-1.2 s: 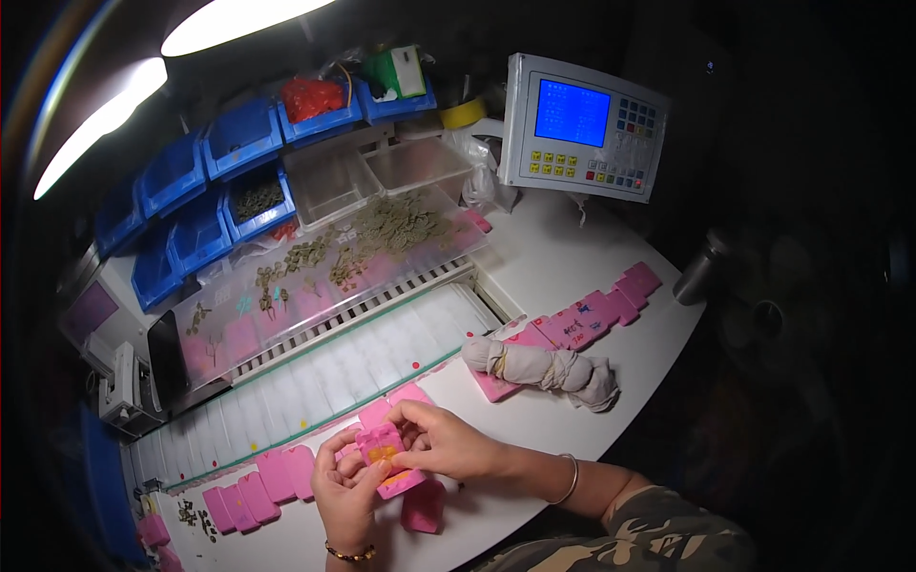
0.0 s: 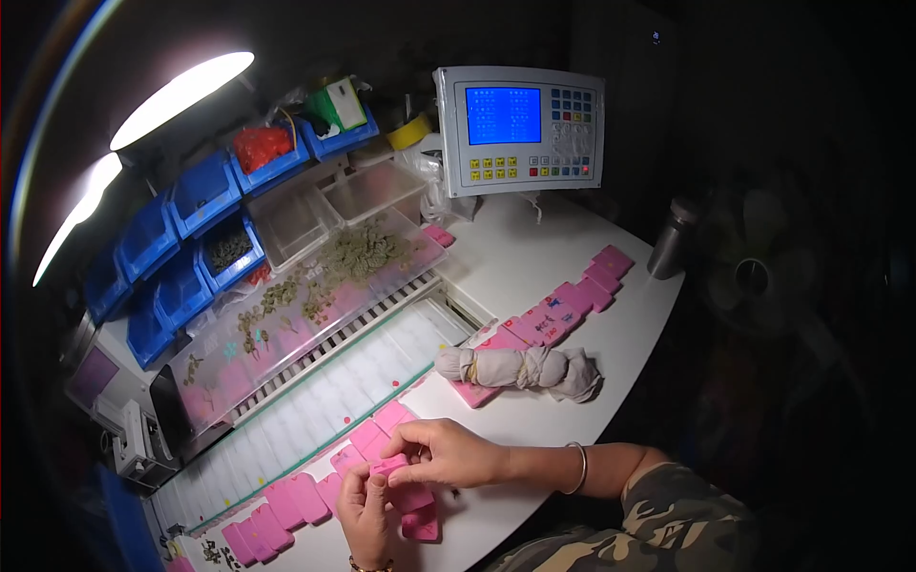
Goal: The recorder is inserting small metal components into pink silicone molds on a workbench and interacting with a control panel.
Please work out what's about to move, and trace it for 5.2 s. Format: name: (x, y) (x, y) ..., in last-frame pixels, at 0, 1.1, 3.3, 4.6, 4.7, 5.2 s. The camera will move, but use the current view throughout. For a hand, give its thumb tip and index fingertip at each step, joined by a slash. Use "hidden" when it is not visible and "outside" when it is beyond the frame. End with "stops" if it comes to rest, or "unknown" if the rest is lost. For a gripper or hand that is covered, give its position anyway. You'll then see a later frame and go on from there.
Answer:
pink silicone mold: (398, 480) (377, 480) (397, 460) (365, 447) (313, 452) (225, 462)
left hand: (369, 477)/(379, 467) (358, 473)/(357, 464) (385, 478)/(366, 459) (362, 474)/(335, 460) (318, 474)/(291, 463) (231, 472)/(212, 471)
right hand: (393, 479)/(387, 457) (444, 363)/(446, 322) (386, 467)/(373, 450) (404, 484)/(378, 432) (416, 508)/(385, 450) (442, 539)/(404, 489)

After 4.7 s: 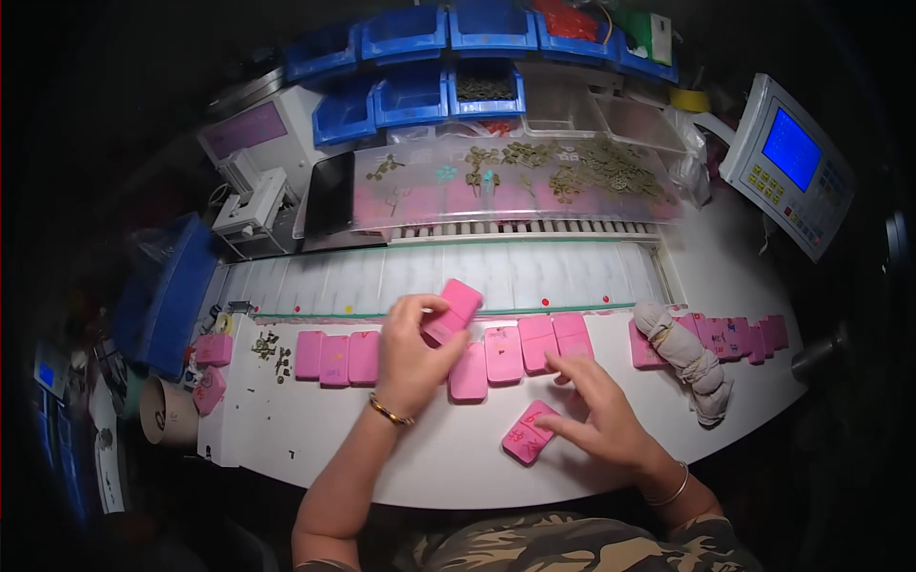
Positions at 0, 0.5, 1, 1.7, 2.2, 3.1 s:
pink silicone mold: (452, 310) (342, 271) (317, 264) stops
pink silicone mold with red writing: (530, 432) (531, 435) (533, 435) (527, 383) (497, 365) (495, 356)
left hand: (463, 334)/(444, 308) (353, 282)/(332, 272) (377, 294)/(344, 268) (491, 369)/(476, 336) (506, 388)/(483, 338) (497, 380)/(488, 337)
right hand: (544, 423)/(557, 352) (526, 465)/(538, 398) (536, 455)/(537, 402) (538, 411)/(534, 345) (517, 396)/(502, 330) (502, 394)/(491, 332)

